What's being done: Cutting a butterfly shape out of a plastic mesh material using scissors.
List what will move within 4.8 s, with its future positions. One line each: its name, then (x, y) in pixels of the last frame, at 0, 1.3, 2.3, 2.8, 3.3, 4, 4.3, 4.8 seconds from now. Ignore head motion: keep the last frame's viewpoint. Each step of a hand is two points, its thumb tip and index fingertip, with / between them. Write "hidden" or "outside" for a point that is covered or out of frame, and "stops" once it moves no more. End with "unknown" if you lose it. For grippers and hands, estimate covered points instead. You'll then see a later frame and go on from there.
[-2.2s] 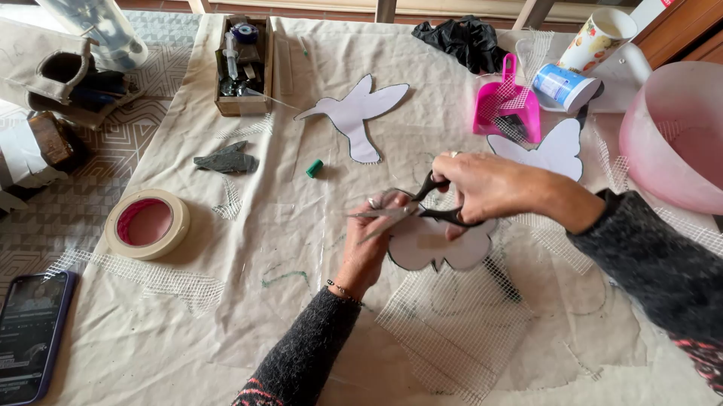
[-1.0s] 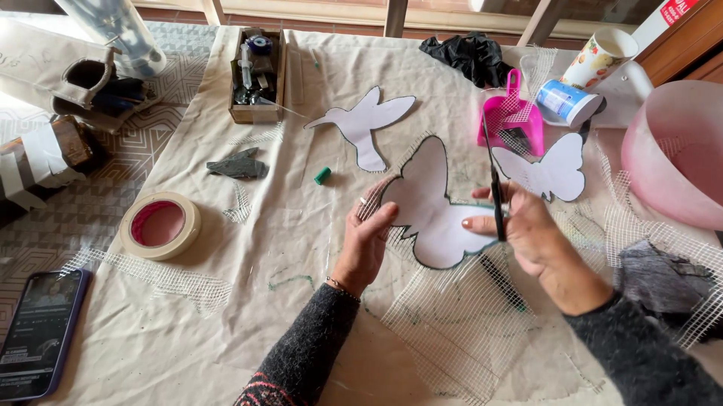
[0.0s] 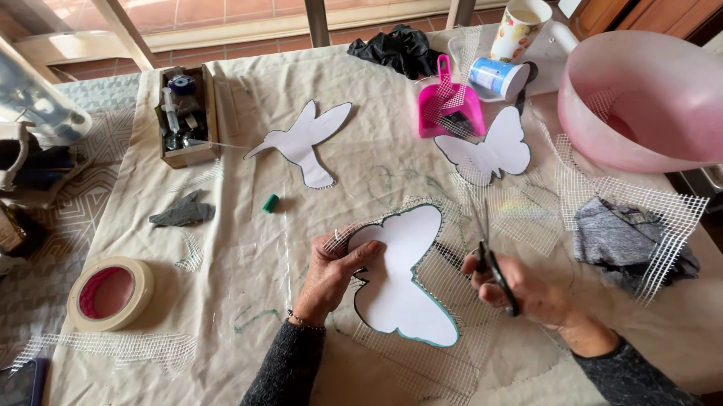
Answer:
black-handled scissors: (485, 253) (463, 251) (460, 250) (464, 250) (471, 256) (475, 258) (483, 251) (458, 225)
paper butterfly template taped to mesh: (401, 274) (401, 279) (399, 280) (399, 284) (398, 295) (395, 300) (396, 300) (400, 305)
left hand: (375, 246)/(379, 238) (379, 249)/(383, 242) (377, 249)/(382, 243) (377, 251)/(382, 242) (383, 258)/(387, 250) (384, 261)/(388, 252) (385, 262)/(389, 255) (390, 271)/(399, 255)
right hand: (488, 264)/(470, 269) (469, 290)/(457, 282) (463, 292)/(468, 288) (470, 295)/(475, 290) (479, 300)/(479, 287) (482, 303)/(493, 295) (494, 291)/(482, 277) (430, 266)/(440, 232)

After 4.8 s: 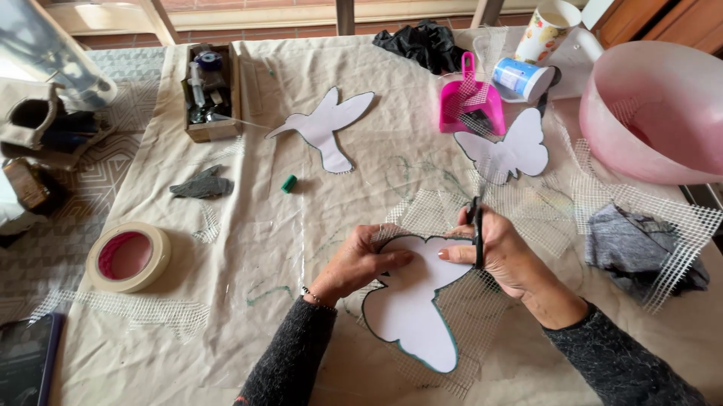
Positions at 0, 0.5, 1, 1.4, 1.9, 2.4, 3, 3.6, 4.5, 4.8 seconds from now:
black-handled scissors: (478, 220) (508, 174) (524, 169) (485, 203) (459, 212) (470, 238) (512, 211) (507, 214) (509, 204) (505, 199)
paper butterfly template taped to mesh: (413, 293) (424, 226) (433, 192) (394, 212) (389, 227) (344, 216) (354, 227) (384, 215) (394, 218) (389, 224)
left hand: (407, 259)/(416, 244) (323, 196)/(385, 202) (354, 247)/(395, 212) (426, 254)/(417, 233) (399, 234)/(403, 225) (362, 218)/(367, 212) (374, 236)/(383, 225) (375, 226)/(385, 220) (396, 235)/(403, 225) (400, 236)/(408, 226)
right hand: (446, 258)/(459, 225) (471, 209)/(498, 185) (476, 200)/(508, 192) (439, 227)/(462, 219) (419, 236)/(440, 223) (462, 268)/(438, 278) (436, 232)/(451, 209) (433, 223)/(459, 201) (439, 221)/(463, 195) (435, 223)/(456, 195)

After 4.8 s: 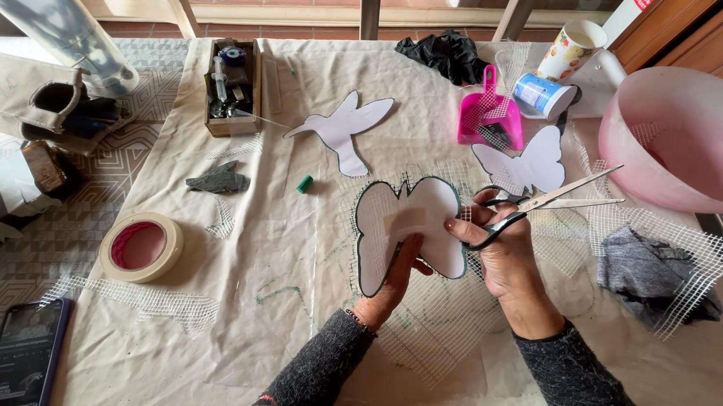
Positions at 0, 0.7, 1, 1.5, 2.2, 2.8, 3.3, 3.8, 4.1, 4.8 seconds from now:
black-handled scissors: (526, 206) (446, 278) (445, 271) (445, 272) (448, 280) (453, 275) (454, 279) (463, 278) (466, 279) (470, 277)
paper butterfly template taped to mesh: (407, 224) (360, 214) (367, 215) (369, 213) (375, 216) (379, 215) (378, 215) (396, 219) (397, 220) (406, 224)
left hand: (417, 237)/(425, 228) (382, 224)/(394, 219) (387, 228)/(396, 220) (390, 226)/(395, 215) (394, 231)/(405, 224) (399, 229)/(408, 223) (398, 230)/(407, 224) (410, 238)/(416, 227) (412, 237)/(416, 226) (420, 243)/(426, 237)
right hand: (454, 226)/(476, 200) (461, 324)/(418, 316) (460, 317)/(437, 317) (455, 320)/(443, 323) (460, 330)/(443, 329) (455, 323)/(439, 324) (451, 327)/(440, 321) (474, 327)/(457, 326) (471, 330)/(460, 327) (477, 323)/(458, 323)

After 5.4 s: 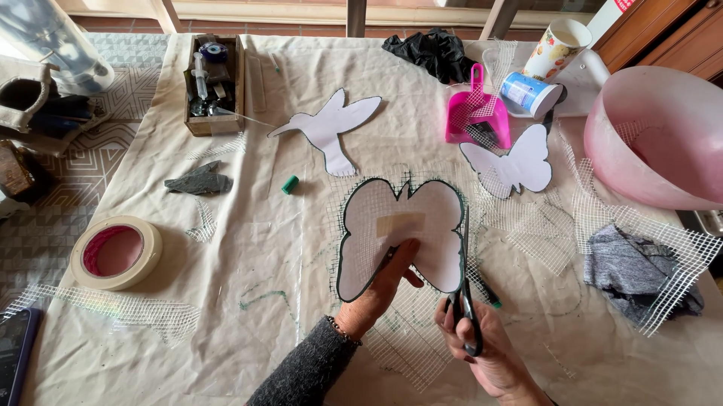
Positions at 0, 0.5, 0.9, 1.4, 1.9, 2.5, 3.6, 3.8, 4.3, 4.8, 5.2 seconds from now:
black-handled scissors: (464, 280) (468, 280) (473, 277) (476, 282) stops
paper butterfly template taped to mesh: (401, 229) (405, 232) (408, 233) (409, 235) (409, 234) (413, 240) (421, 258) (419, 258) (421, 255) stops
left hand: (414, 248)/(419, 241) (416, 251)/(421, 244) (414, 257)/(420, 250) (417, 256)/(420, 243) (416, 256)/(419, 246) (419, 259)/(424, 249) (423, 296)/(439, 269) (430, 294)/(440, 270) (436, 270)/(449, 279) (436, 274)/(447, 273) (434, 270)/(445, 271)
right hand: (466, 324)/(455, 328) (468, 329)/(461, 332) (488, 326)/(472, 322) (490, 335)/(484, 323) (491, 335)/(487, 325) (490, 338)/(489, 329) (480, 320)/(435, 312) (480, 318)/(436, 315) (483, 319)/(448, 327) (481, 322)/(448, 329) (477, 319)/(451, 326)

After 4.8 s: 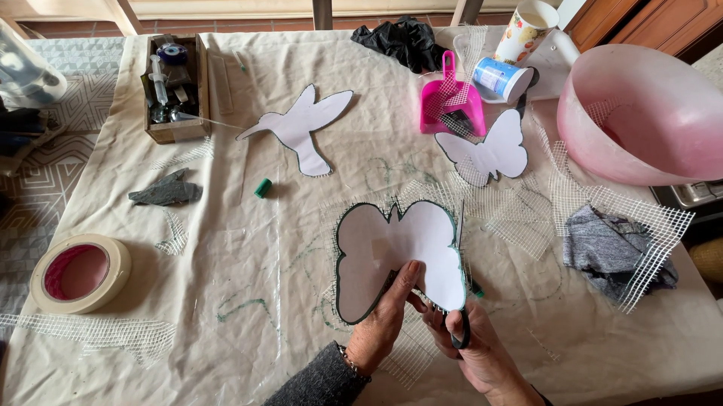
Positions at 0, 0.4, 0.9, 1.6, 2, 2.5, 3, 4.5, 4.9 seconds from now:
black-handled scissors: (461, 280) (459, 277) (460, 277) (466, 288) (476, 296) (483, 275) (481, 277) (490, 289) (490, 283)
paper butterfly template taped to mesh: (398, 251) (396, 250) (393, 247) (381, 238) (383, 236) (407, 249) (411, 251) (411, 256) (416, 261)
left hand: (413, 272)/(425, 269) (411, 269)/(422, 268) (411, 276)/(418, 259) (398, 264)/(402, 253) (396, 251)/(399, 253) (419, 272)/(422, 271) (422, 275)/(424, 273) (415, 278)/(419, 277) (419, 283)/(422, 283)
right hand: (460, 318)/(430, 325) (456, 314)/(433, 321) (454, 312)/(445, 318) (493, 329)/(458, 340) (526, 344)/(487, 359) (512, 322)/(477, 335) (503, 325)/(475, 325) (506, 343)/(495, 342) (510, 338)/(491, 334)

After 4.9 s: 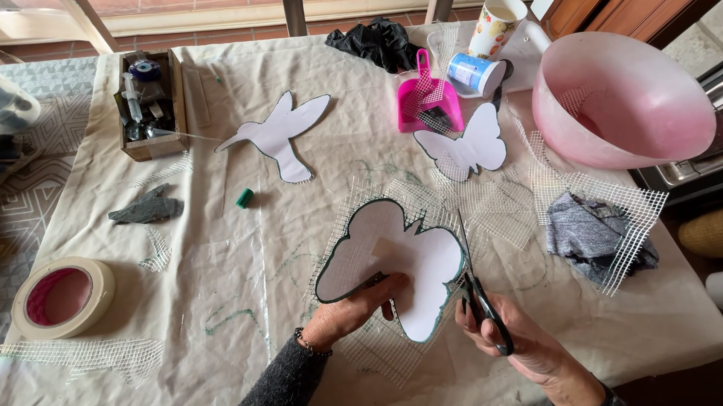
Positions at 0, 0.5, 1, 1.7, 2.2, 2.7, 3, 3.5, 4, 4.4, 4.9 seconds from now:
black-handled scissors: (471, 277) (475, 284) (475, 285) (475, 289) (474, 289) (474, 289) (475, 285) (512, 242) (480, 206) (505, 214) (470, 208)
paper butterfly template taped to mesh: (398, 261) (395, 259) (400, 268) (396, 270) (402, 283) (404, 284) (404, 288) (406, 297) (415, 258) (413, 222) (381, 220)
left hand: (402, 282)/(406, 282) (398, 281)/(399, 281) (398, 289)/(401, 290) (396, 293)/(394, 289) (405, 298)/(400, 293) (407, 304)/(405, 294) (408, 301)/(408, 293) (409, 316)/(413, 310) (385, 286)/(398, 271) (402, 282)/(406, 253) (380, 259)/(386, 246)
right hand: (492, 331)/(476, 328) (490, 339)/(488, 332) (497, 334)/(486, 330) (488, 343)/(497, 336) (492, 340)/(486, 334) (485, 342)/(484, 335) (494, 337)/(477, 332) (442, 295)/(454, 241) (439, 242)/(461, 225) (438, 227)/(463, 223) (436, 230)/(447, 222)

